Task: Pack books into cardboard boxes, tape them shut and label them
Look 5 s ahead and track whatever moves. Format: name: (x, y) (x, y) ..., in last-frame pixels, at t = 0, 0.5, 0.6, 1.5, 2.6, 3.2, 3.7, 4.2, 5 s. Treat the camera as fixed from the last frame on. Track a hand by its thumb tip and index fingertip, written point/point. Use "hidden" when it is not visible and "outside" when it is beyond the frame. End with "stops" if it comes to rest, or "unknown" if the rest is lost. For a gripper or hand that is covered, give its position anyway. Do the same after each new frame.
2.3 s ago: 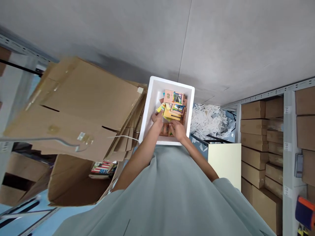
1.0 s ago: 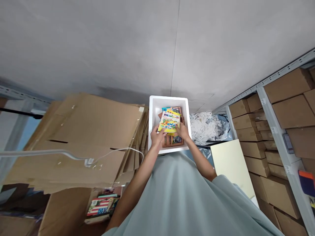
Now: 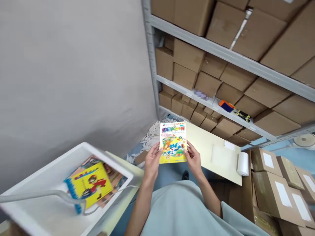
yellow and white cartoon picture book: (173, 142) (220, 131) (224, 131) (219, 125) (206, 121) (206, 127) (206, 129) (207, 123) (207, 127)
left hand: (163, 147)/(160, 142) (213, 133)/(207, 130) (217, 132)/(211, 130) (218, 134)/(216, 131) (206, 129)/(207, 125) (200, 123)/(196, 122) (201, 125)/(197, 124) (206, 127)/(201, 128) (201, 124)/(198, 127)
right hand: (184, 149)/(184, 140) (231, 137)/(227, 135) (234, 137)/(230, 135) (222, 128)/(219, 128) (211, 124)/(207, 123) (217, 128)/(211, 129) (216, 129)/(213, 130) (199, 135)/(202, 128) (212, 131)/(213, 131)

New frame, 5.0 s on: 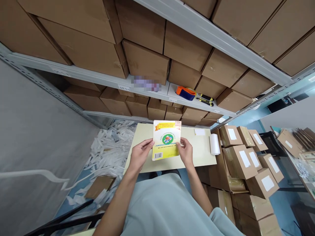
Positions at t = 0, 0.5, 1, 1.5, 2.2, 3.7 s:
yellow and white cartoon picture book: (166, 140) (165, 135) (165, 142) (168, 148) (190, 147) (146, 134)
left hand: (156, 141)/(155, 140) (169, 148)/(171, 145) (157, 144)/(156, 142) (161, 150)/(162, 150) (183, 147)/(182, 144) (160, 142)/(159, 140)
right hand: (176, 142)/(177, 139) (169, 142)/(166, 143) (176, 143)/(174, 143) (177, 149)/(174, 150) (197, 145)/(195, 146) (170, 137)/(168, 136)

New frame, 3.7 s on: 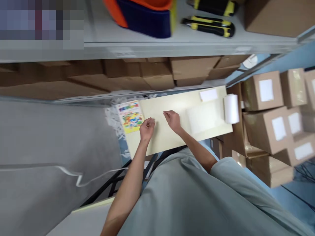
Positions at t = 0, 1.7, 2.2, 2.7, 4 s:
white foam wrap roll: (231, 109) (201, 114) (231, 109) (233, 108) (234, 113)
translucent foam wrap sheet: (203, 117) (169, 122) (176, 118) (172, 121) (172, 121)
right hand: (166, 113)/(163, 113) (199, 123)/(208, 113) (229, 117)/(231, 110) (233, 119)/(229, 116) (142, 134)/(139, 131)

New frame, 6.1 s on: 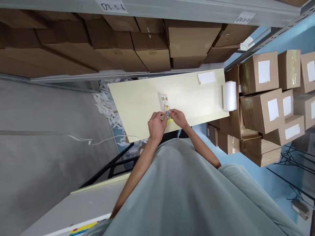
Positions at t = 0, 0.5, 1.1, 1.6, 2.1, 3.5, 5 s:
yellow and white cartoon picture book: (166, 108) (176, 105) stops
translucent foam wrap sheet: (166, 108) (177, 105) (175, 103) (179, 105) stops
black and yellow utility knife: outside outside outside outside outside (193, 96) (199, 123)
left hand: (165, 115)/(165, 115) (178, 110)/(180, 106) (181, 112)/(180, 105) (184, 97)/(183, 91) (196, 33)/(199, 25) (190, 102)/(190, 93) (194, 103)/(192, 94)
right hand: (167, 111)/(166, 113) (187, 104)/(185, 107) (189, 108)/(186, 105) (190, 94)/(188, 88) outside (192, 100)/(191, 92) (201, 129)/(197, 120)

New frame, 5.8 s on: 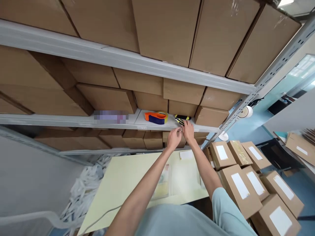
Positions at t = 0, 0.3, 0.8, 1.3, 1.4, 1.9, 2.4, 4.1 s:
yellow and white cartoon picture book: (162, 182) (162, 182) (162, 179) (165, 179) (164, 180) (150, 169) (148, 172) (148, 191)
translucent foam wrap sheet: (163, 182) (163, 182) (163, 179) (166, 179) (165, 179) (150, 169) (147, 173) (147, 191)
left hand: (180, 133)/(183, 129) (168, 141)/(170, 138) (155, 189)/(154, 187) unknown
right hand: (183, 126)/(183, 121) (182, 123)/(180, 120) (168, 193)/(163, 190) (169, 190)/(167, 186) (169, 183)/(171, 178) (155, 165)/(159, 170) (149, 167)/(150, 167) (145, 207)/(143, 206)

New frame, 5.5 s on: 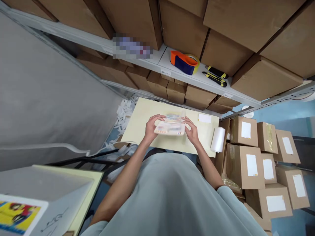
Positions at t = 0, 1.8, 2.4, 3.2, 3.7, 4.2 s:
yellow and white cartoon picture book: (170, 125) (143, 110) (144, 112) stops
translucent foam wrap sheet: (170, 125) (143, 110) (144, 112) stops
left hand: (164, 123)/(164, 121) (133, 115)/(135, 110) (94, 137)/(94, 135) outside unknown

